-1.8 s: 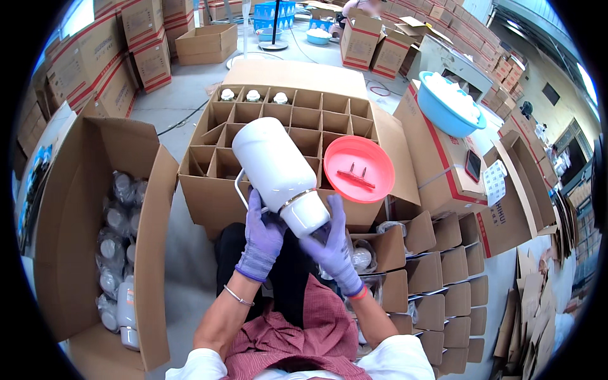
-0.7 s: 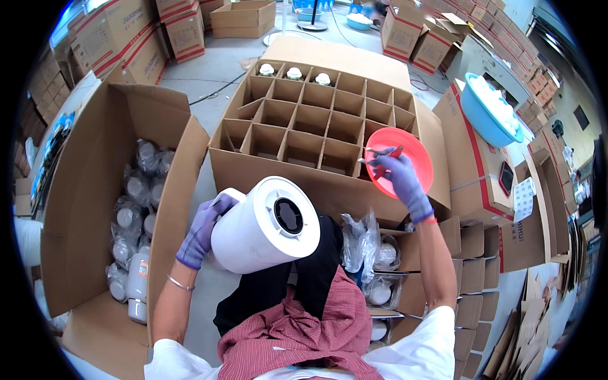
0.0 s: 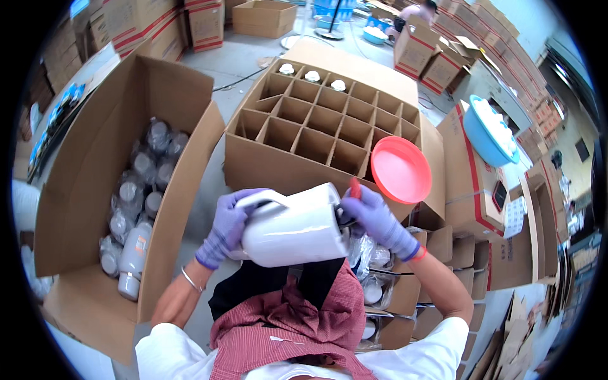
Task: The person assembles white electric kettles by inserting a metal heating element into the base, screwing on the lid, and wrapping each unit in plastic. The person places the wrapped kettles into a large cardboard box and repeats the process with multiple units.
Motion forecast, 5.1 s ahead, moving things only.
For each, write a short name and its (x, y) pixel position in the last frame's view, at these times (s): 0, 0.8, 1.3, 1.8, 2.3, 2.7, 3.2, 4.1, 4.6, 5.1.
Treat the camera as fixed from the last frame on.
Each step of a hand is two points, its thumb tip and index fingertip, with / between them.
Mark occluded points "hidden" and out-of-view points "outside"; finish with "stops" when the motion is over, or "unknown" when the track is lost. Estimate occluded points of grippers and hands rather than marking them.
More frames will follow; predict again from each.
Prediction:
white thermos jug: (290, 228) (299, 277) (300, 299) (303, 272) (303, 272) (303, 272) (303, 272) (294, 268) (443, 304) outside
red two-pronged wrench: (353, 195) (329, 222) (344, 314) (358, 201) (404, 177) (397, 185) stops
clear plastic bag: (121, 225) (121, 225) (121, 225) (121, 225) (122, 220) (185, 142) (327, 162) (302, 238) (445, 290) outside
left hand: (264, 206)/(277, 201) (271, 261)/(279, 263) (295, 256)/(299, 272) (249, 251)/(254, 233) (125, 226)/(117, 230) (196, 142)/(209, 131) (313, 194)/(314, 150) (276, 288)/(269, 256) (380, 352)/(399, 346) (366, 304)/(374, 301)
right hand: (341, 216)/(340, 208) (323, 244)/(325, 235) (337, 296)/(330, 292) (355, 209)/(356, 202) (399, 178)/(404, 173) (248, 171)/(247, 159) (362, 125)/(345, 124) (309, 315)/(314, 303) (421, 345)/(453, 354) outside

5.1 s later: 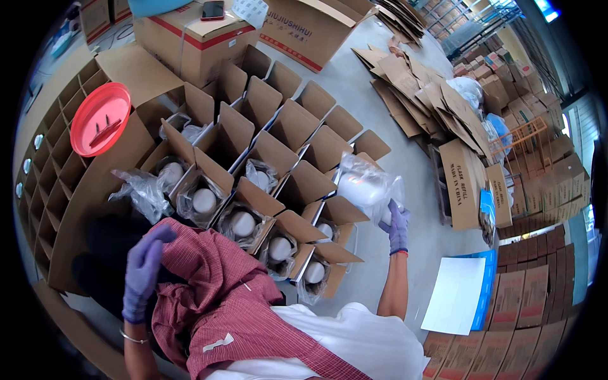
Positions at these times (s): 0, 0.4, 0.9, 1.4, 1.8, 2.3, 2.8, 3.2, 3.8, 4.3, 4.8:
white thermos jug: hidden hidden outside hidden (58, 259) (77, 242) (96, 274) (141, 293) (139, 277) stops
white cup-shaped cap: hidden hidden outside outside (94, 299) (108, 243) (99, 225) (91, 128) stops
white round base with black center: hidden hidden hidden hidden hidden (39, 256) (55, 255) (93, 288) (92, 282) (58, 248) (72, 184)
right hand: (390, 201)/(398, 205) (350, 164)/(352, 155) (182, 125)/(181, 109) unknown

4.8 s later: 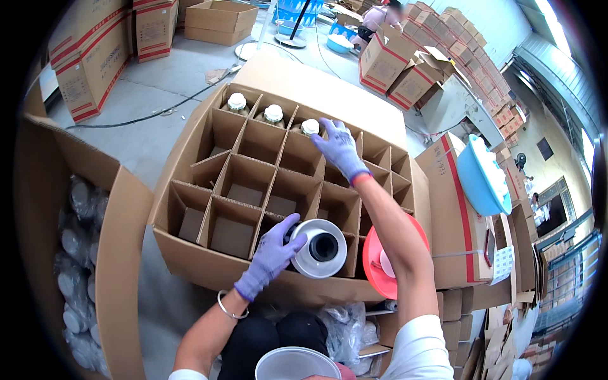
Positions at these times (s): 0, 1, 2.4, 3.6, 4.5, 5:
white thermos jug: (296, 367) (296, 367) (249, 378) outside outside outside
white round base with black center: (318, 248) (331, 269) (331, 269) (306, 358) outside outside
silver glass flask liner: (310, 128) (335, 343) outside outside hidden hidden
left hand: (305, 238)/(295, 217) (261, 313)/(282, 270) (221, 347)/(222, 321) outside/(321, 376) outside/(275, 370) outside
right hand: (311, 136)/(320, 122) (349, 359)/(377, 339) outside (321, 341)/(304, 334) outside outside

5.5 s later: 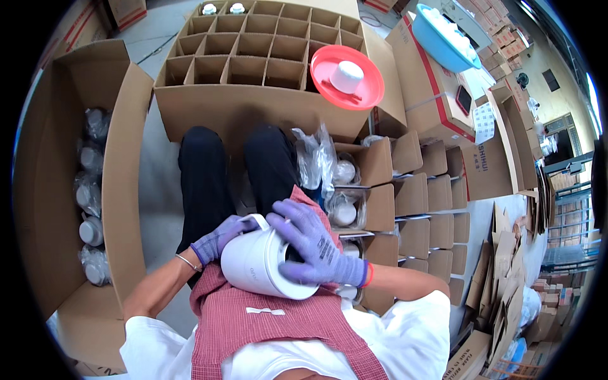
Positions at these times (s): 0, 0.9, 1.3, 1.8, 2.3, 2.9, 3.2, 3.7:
red two-pronged wrench: (340, 91) (340, 91) (340, 91) (340, 91) (340, 91) (340, 91) (330, 86) (279, 98)
white thermos jug: (266, 263) (292, 193) (291, 161) (253, 74) (255, 62) (250, 66) (202, 89) (199, 144)
white cup-shaped cap: (347, 76) (347, 76) (347, 76) (345, 80) (282, 99) (282, 122) (204, 161) hidden
white round base with black center: (294, 258) (348, 188) (343, 148) hidden hidden hidden (209, 33) (218, 127)
left hand: (258, 227)/(265, 233) (255, 172)/(274, 157) (245, 156)/(265, 138) (218, 109)/(231, 95) (244, 99)/(246, 84) (251, 114)/(241, 88) (171, 106)/(185, 95) (175, 120)/(186, 126)
right hand: (283, 272)/(271, 220) (337, 155)/(333, 131) (332, 147)/(320, 117) (331, 85)/(338, 59) (299, 115)/(293, 104) (285, 124)/(283, 118) (322, 95)/(326, 88) (278, 99)/(275, 92)

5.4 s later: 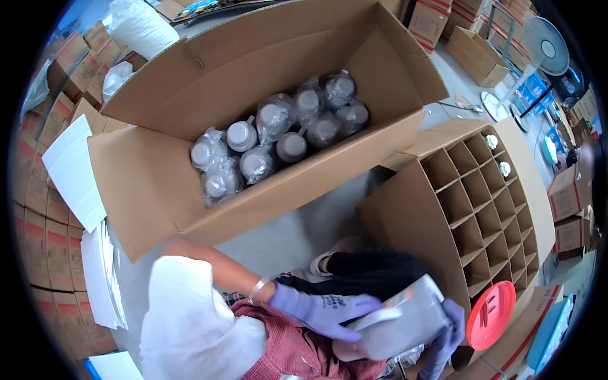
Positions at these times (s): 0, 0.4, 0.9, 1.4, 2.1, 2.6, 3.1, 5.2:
white thermos jug: (397, 321) (377, 334) (379, 335) (379, 335) (379, 335) (319, 353) (391, 309) hidden
white cup-shaped cap: (346, 349) (326, 346) (325, 348) (325, 348) (325, 348) (328, 346) (331, 343) hidden
clear plastic bag: (222, 184) (224, 178) (394, 181) (498, 258) (430, 303) (334, 358) (413, 344) hidden
left hand: (359, 327)/(374, 307) (222, 180)/(218, 175) (409, 134)/(426, 145) (438, 267)/(461, 243) (357, 301)/(362, 303) (300, 351)/(335, 305) (353, 284)/(366, 273) (237, 171)/(237, 159)
right hand: (455, 327)/(448, 314) (442, 313)/(435, 311) (425, 232)/(424, 207) (511, 254)/(494, 239) (408, 338)/(419, 339) (319, 360)/(333, 355) (328, 363)/(362, 366) unknown

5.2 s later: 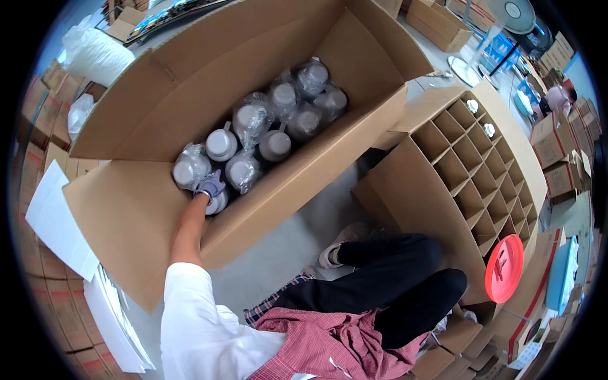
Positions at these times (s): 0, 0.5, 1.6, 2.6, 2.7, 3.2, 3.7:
white thermos jug: (216, 200) (225, 167) (446, 286) (410, 318) (419, 323) (427, 323) (417, 328)
white cup-shaped cap: (213, 204) (220, 158) (410, 328) (517, 284) stops
left hand: (222, 182)/(218, 169) (214, 135)/(213, 134) (456, 267)/(460, 226) (413, 274)/(427, 261) (423, 286)/(429, 274) (424, 279)/(432, 278) (422, 280)/(417, 292)
right hand: outside (441, 275)/(457, 248) (401, 351)/(434, 341) (459, 297)/(472, 283) (405, 340)/(419, 319) (453, 314)/(437, 304) (447, 302)/(432, 295)

